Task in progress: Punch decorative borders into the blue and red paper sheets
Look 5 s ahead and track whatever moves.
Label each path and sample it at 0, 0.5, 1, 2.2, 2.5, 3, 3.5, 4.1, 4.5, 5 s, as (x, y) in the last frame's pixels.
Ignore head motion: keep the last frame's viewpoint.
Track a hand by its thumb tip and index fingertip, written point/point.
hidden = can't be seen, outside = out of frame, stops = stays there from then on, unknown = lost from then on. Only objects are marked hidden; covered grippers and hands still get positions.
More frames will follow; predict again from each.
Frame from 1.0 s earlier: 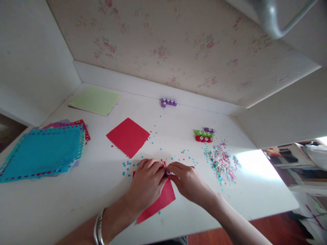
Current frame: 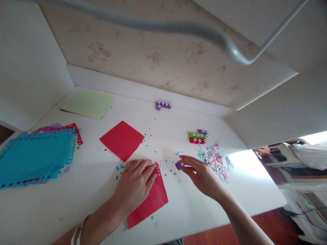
red paper sheet with punched border: (151, 197) (148, 190) (148, 190) (148, 190) (140, 189) (139, 194) stops
small purple craft punch: (179, 165) (201, 130) (197, 130) stops
small purple craft punch: (158, 107) (158, 107) (158, 107) (159, 116) (161, 150) (161, 171) (160, 172) (161, 172) (160, 172) (159, 176)
left hand: (155, 174)/(157, 167) (152, 174)/(155, 164) (149, 170)/(151, 160) (141, 170)/(145, 162) (145, 165)/(148, 164) (148, 164)/(150, 165) (147, 163)/(149, 165) (147, 163)/(150, 165) (147, 163)/(149, 165) (149, 164)/(151, 166)
right hand: (183, 166)/(178, 163) (205, 128)/(201, 127) (203, 131)/(195, 131) (161, 118)/(160, 115) (164, 153)/(162, 146) (163, 176)/(160, 168) (163, 176)/(160, 167) (163, 177)/(160, 168) (163, 176)/(160, 168) (161, 180)/(155, 174)

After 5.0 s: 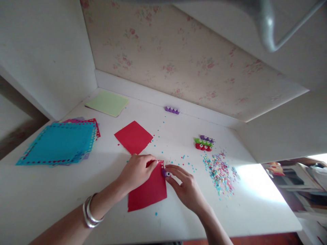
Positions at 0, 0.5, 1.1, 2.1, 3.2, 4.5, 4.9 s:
red paper sheet with punched border: (148, 186) (153, 189) (156, 188) (159, 191) (158, 191) (149, 189) (149, 189)
small purple craft punch: (166, 174) (165, 176) (164, 173) (166, 172) (166, 172) (206, 137) (204, 133)
left hand: (158, 161)/(159, 163) (163, 186)/(165, 168) (163, 188)/(164, 166) (165, 185)/(163, 164) (166, 181)/(166, 165) (162, 174)/(164, 162) (160, 170)/(162, 160)
right hand: (168, 177)/(163, 171) (172, 170)/(176, 178) (167, 174)/(181, 179) (168, 175)/(180, 179) (168, 175)/(176, 182) (207, 140)/(204, 140) (205, 132)/(202, 133)

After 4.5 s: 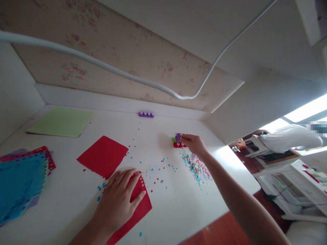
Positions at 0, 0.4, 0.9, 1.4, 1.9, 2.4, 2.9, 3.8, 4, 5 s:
red paper sheet with punched border: (133, 208) (133, 208) (133, 208) (133, 208) (133, 208) (133, 208) (129, 211) (129, 214) stops
small purple craft punch: (152, 115) (152, 115) (152, 115) (152, 115) (152, 115) (156, 123) (156, 157) (148, 187) stops
left hand: (140, 189)/(141, 174) (138, 185)/(139, 173) (137, 185)/(138, 172) (133, 183)/(135, 172) (132, 188)/(130, 173) (130, 192)/(128, 177) (132, 186)/(133, 179) (131, 178)/(135, 178) stops
right hand: (181, 140)/(179, 139) (179, 131)/(177, 132) (176, 134)/(175, 136) (173, 130)/(170, 129) (152, 120)/(150, 115) (155, 124)/(154, 123) (156, 160)/(154, 155) (149, 193)/(145, 184) stops

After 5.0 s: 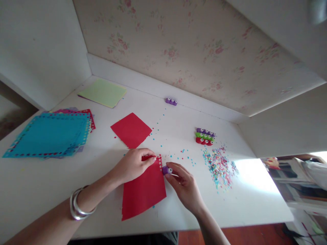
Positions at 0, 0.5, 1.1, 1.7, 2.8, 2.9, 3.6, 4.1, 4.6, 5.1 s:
red paper sheet with punched border: (144, 186) (144, 186) (144, 186) (144, 186) (146, 180) stops
left hand: (156, 158)/(158, 159) (156, 157)/(158, 159) (156, 157)/(158, 159) (156, 158)/(158, 160) (158, 202)/(161, 185) (158, 201)/(161, 185) (158, 203)/(161, 186) (158, 204)/(161, 187) (157, 205)/(161, 188) (163, 201)/(165, 184)
right hand: (168, 175)/(165, 166) (169, 175)/(166, 166) (169, 175)/(166, 167) (168, 178)/(164, 168) (166, 173)/(163, 171) (166, 174)/(163, 172) (164, 175)/(164, 175) (164, 177)/(166, 176) stops

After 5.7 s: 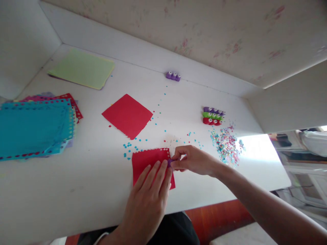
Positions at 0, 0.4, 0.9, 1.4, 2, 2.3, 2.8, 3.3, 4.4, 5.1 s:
red paper sheet with punched border: (152, 168) (151, 171) (154, 169) (154, 169) (154, 169) (154, 169) (154, 169) (155, 174) (158, 178) (157, 178)
small purple craft punch: (171, 163) (178, 165) (195, 146) (225, 100) (221, 105) stops
small purple craft punch: (178, 78) (178, 78) (178, 78) (178, 78) (178, 78) (178, 78) (181, 83) (191, 139) (178, 157) (177, 158)
left hand: (167, 185)/(171, 168) (160, 184)/(161, 167) (161, 184)/(162, 167) (162, 180)/(163, 166) (162, 178)/(163, 164) (161, 177)/(162, 164) (161, 179)/(162, 165) (155, 162)/(153, 145) (167, 148)/(168, 147) (166, 148)/(167, 149)
right hand: (172, 165)/(175, 164) (180, 165)/(177, 161) (200, 145)/(195, 143) (226, 101)/(224, 101) (223, 105)/(222, 105) (212, 89)/(206, 87) (182, 83)/(178, 82) (196, 144)/(192, 136) (182, 165)/(179, 153) (180, 167)/(178, 155)

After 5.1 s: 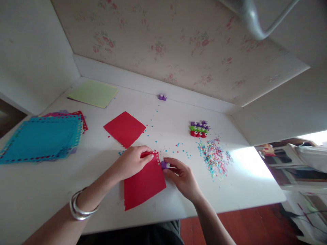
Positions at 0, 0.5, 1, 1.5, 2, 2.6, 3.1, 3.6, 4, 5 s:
red paper sheet with punched border: (145, 180) (143, 180) (144, 180) (145, 181) (147, 182) (147, 182) (147, 179) (145, 172) (145, 172) (146, 176)
small purple craft punch: (165, 165) (164, 165) (160, 171) (160, 170) (161, 168) (161, 168) (161, 167) (167, 165) (169, 164) (176, 171)
left hand: (153, 154)/(155, 155) (153, 155)/(155, 155) (154, 156)/(156, 156) (154, 157)/(157, 156) (155, 156)/(157, 157) (154, 156)/(157, 158) (157, 155)/(160, 153) (160, 170)/(172, 167) (164, 171)/(174, 170) (154, 161)/(155, 150)
right hand: (165, 171)/(164, 161) (164, 172)/(162, 163) (162, 177)/(158, 169) (161, 170)/(177, 176) (161, 169)/(173, 179) (161, 169)/(172, 180) (162, 170)/(173, 179) (172, 173)/(172, 178) (169, 173)/(172, 178) (179, 170)/(176, 171)

